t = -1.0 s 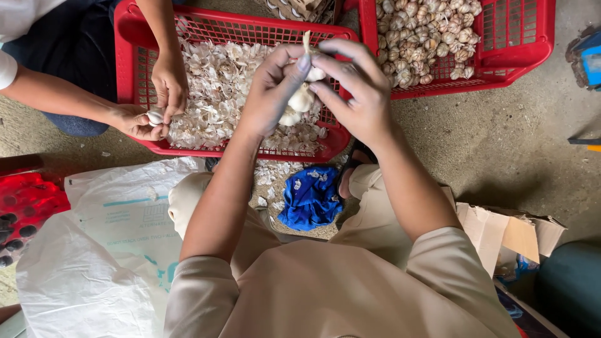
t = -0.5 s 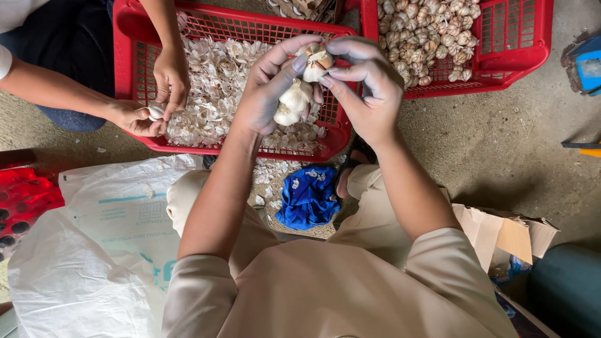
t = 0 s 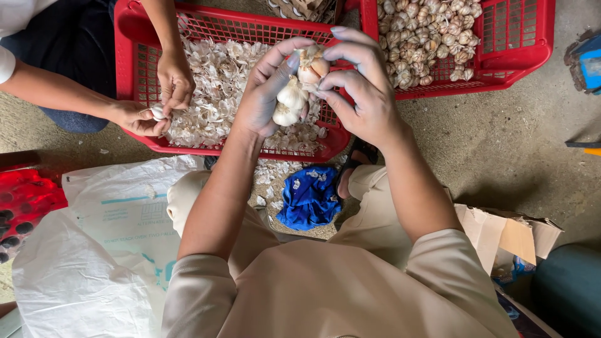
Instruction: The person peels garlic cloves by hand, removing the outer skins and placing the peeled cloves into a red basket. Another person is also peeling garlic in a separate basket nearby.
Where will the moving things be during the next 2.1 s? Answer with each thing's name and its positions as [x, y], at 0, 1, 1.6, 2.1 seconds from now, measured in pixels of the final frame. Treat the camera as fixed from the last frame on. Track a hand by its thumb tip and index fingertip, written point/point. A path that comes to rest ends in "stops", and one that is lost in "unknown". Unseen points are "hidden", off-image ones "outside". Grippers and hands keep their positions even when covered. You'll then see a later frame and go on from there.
garlic bulb with long stem: [313, 66] [319, 59] [305, 52] [314, 69]
left hand: [297, 59]/[312, 45] [299, 57]/[309, 54] [292, 56]/[297, 33] [307, 66]/[312, 45]
right hand: [318, 88]/[325, 84] [328, 71]/[337, 53] [314, 97]/[320, 94] [320, 79]/[326, 71]

